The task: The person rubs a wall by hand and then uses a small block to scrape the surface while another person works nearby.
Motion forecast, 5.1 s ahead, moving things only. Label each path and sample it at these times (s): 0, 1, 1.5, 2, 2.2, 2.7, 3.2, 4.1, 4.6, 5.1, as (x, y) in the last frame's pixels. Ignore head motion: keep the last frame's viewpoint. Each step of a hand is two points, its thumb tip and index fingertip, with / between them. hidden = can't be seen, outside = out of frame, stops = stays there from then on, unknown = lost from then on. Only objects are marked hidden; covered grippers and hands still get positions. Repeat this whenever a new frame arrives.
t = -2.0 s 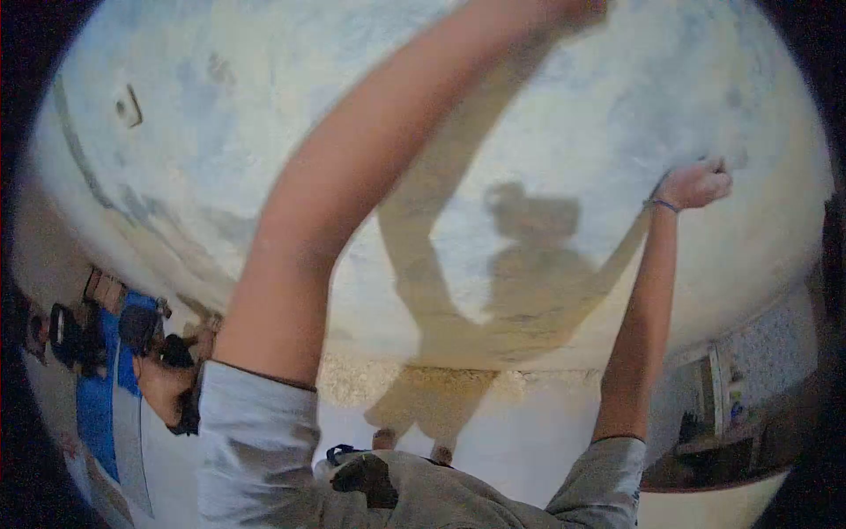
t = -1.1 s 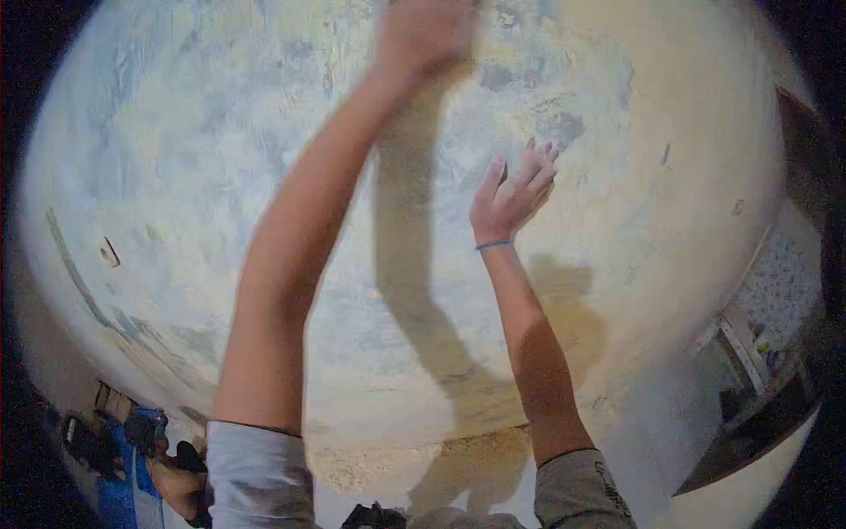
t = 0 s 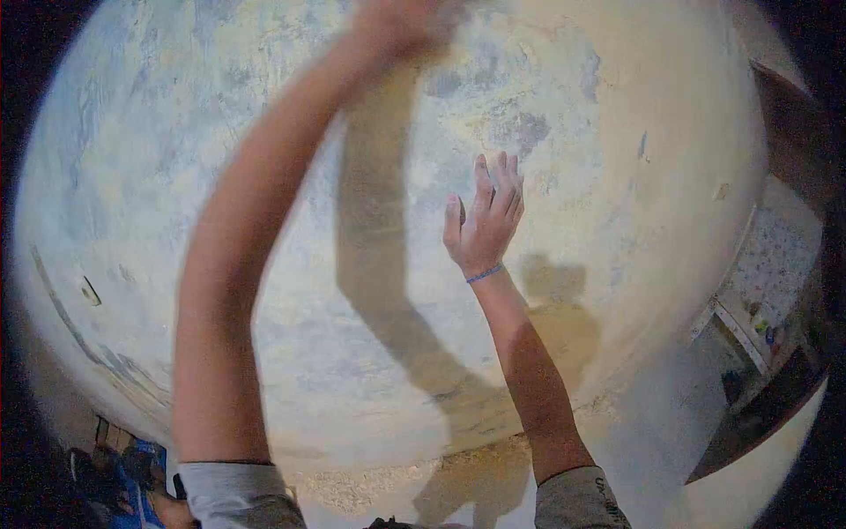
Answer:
left hand: (447, 18)/outside (188, 39)/(187, 6) unknown

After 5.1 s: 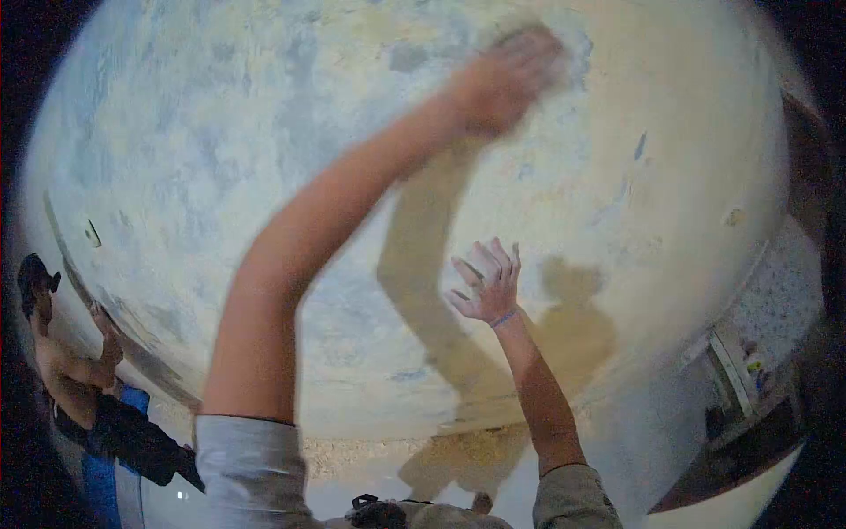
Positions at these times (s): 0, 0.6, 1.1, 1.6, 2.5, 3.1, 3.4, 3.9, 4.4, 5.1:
folded sandpaper block: (524, 53) (147, 176) (295, 249) (282, 278) (194, 238) (144, 276) (183, 295) (138, 268) (145, 271) (163, 223)
left hand: (524, 91)/(558, 61) (140, 158)/(122, 146) (327, 271)/(312, 234) (311, 282)/(281, 255) (217, 236)/(186, 222) (161, 278)/(141, 261) (206, 287)/(174, 274) (136, 260)/(124, 261) (149, 263)/(140, 270) (175, 223)/(150, 208)
right hand: (445, 287)/(454, 260) (342, 149)/(356, 98) (322, 125)/(336, 70) (304, 228)/(283, 180) (399, 262)/(420, 231) (336, 320)/(352, 286) (353, 319)/(375, 289) (361, 306)/(388, 275) (383, 301)/(406, 277) (406, 319)/(429, 295)

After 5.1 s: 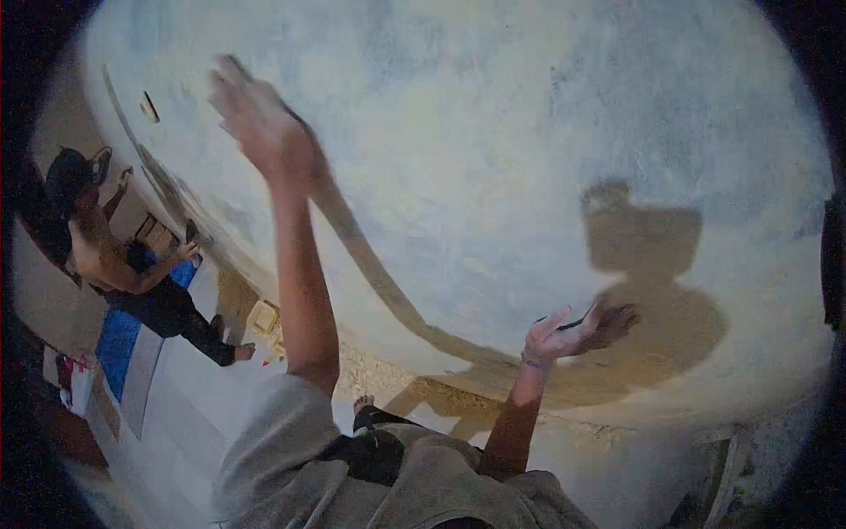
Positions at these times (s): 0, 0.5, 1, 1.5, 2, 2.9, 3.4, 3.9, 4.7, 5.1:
folded sandpaper block: (247, 85) (352, 74) (460, 17) (680, 240) (524, 144) (326, 137) (307, 232) (302, 277) (377, 260) (393, 245)
left hand: (268, 87)/(230, 62) (403, 96)/(351, 22) (481, 47)/outside (668, 290)/(712, 278) (564, 183)/(587, 126) (380, 138)/(335, 71) (306, 193)/(244, 133) (327, 282)/(287, 261) (402, 271)/(360, 237) (420, 245)/(370, 207)
right hand: (568, 307)/(609, 293) (570, 316)/(600, 302) (578, 311)/(608, 298) (564, 302)/(606, 297) (568, 293)/(607, 284) (579, 317)/(620, 310) (589, 357)/(644, 354) (555, 359)/(605, 355) (552, 329)/(598, 327) (540, 321)/(581, 315)

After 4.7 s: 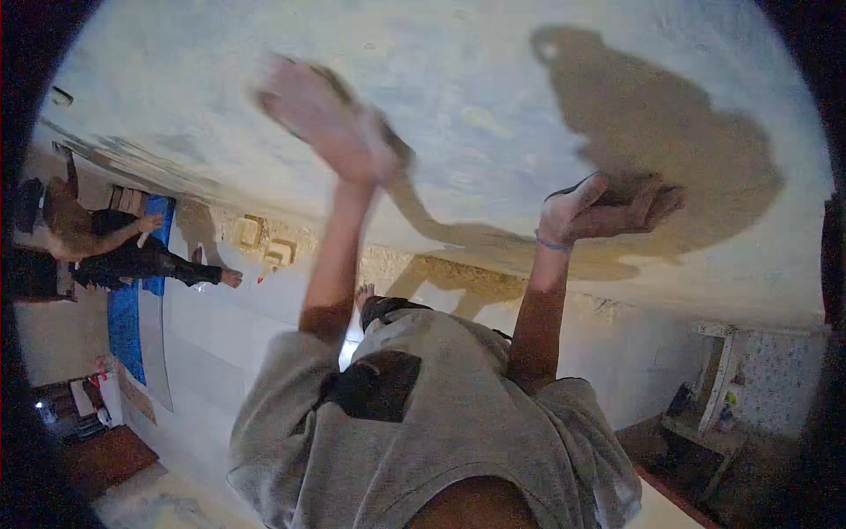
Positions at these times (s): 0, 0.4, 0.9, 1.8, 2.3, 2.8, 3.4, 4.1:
folded sandpaper block: (325, 94) (339, 48) (424, 167) (526, 174) (600, 186) (582, 224) (583, 253) (590, 229)
left hand: (364, 102)/(295, 70) (385, 45)/outside (446, 171)/(395, 133) (611, 45)/outside (623, 175)/(586, 114) (617, 244)/(626, 210) (602, 280)/(623, 265) (570, 241)/(597, 222)
right hand: (600, 171)/(662, 175) (583, 158)/(641, 154) (579, 171)/(635, 168) (750, 247)/(777, 234) (742, 249)/(762, 227) (744, 265)/(761, 241) (745, 288)/(758, 263) (745, 276)/(754, 247)

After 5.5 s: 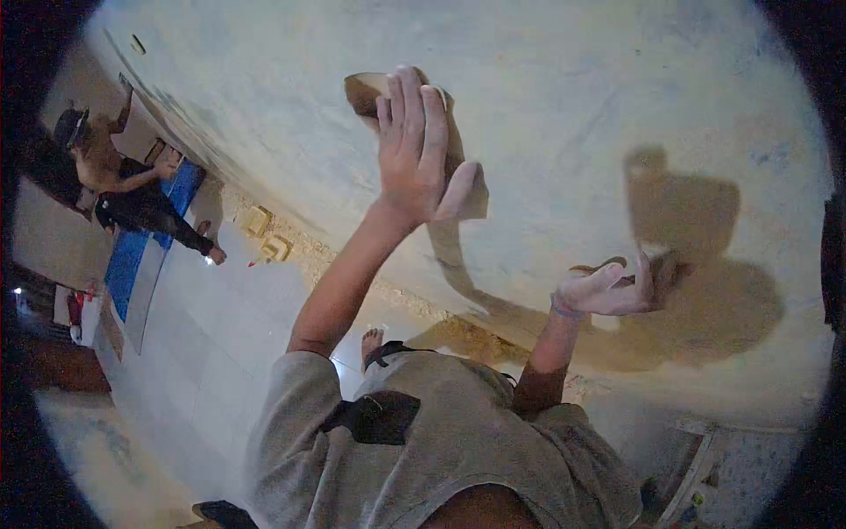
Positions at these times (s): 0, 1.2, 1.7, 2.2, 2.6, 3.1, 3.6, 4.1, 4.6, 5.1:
folded sandpaper block: (400, 111) (410, 154) (476, 148) (331, 87) (267, 74) (370, 169) outside (348, 2) (235, 87) (337, 97)
left hand: (476, 162)/(429, 83) (463, 159)/(365, 110) (573, 170)/(506, 75) (421, 78)/(343, 7) (307, 69)/(242, 31) (409, 189)/(348, 141) unknown
right hand: (619, 266)/(637, 240) (638, 315)/(650, 295) (635, 328)/(646, 301) (633, 366)/(643, 339) (636, 343)/(646, 314) (623, 342)/(643, 315) (634, 277)/(652, 272) (627, 267)/(644, 263) (627, 279)/(644, 278) (564, 231)/(610, 252)

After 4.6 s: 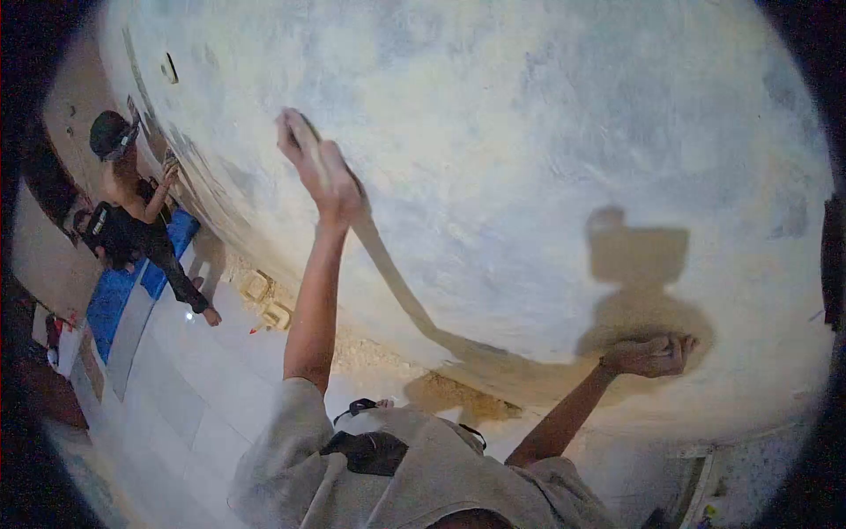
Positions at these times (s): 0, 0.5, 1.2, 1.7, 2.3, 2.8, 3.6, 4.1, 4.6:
folded sandpaper block: (304, 138) (423, 176) (339, 85) (485, 165) (521, 213) (503, 225) (251, 133) (244, 144) (286, 145)
left hand: (332, 138)/(295, 109) (446, 200)/(459, 162) (364, 88)/(345, 44) (499, 192)/(528, 159) (539, 227)/(538, 187) (519, 234)/(526, 204) (253, 121)/(237, 119) (251, 144)/(230, 136) (304, 148)/(279, 128)
right hand: (667, 338)/(675, 335) (623, 308)/(651, 319) (569, 282)/(603, 302) (602, 308)/(630, 309) (599, 303)/(623, 300) (604, 286)/(632, 282) (513, 242)/(555, 256) (471, 219)/(519, 236) (472, 213)/(521, 228)

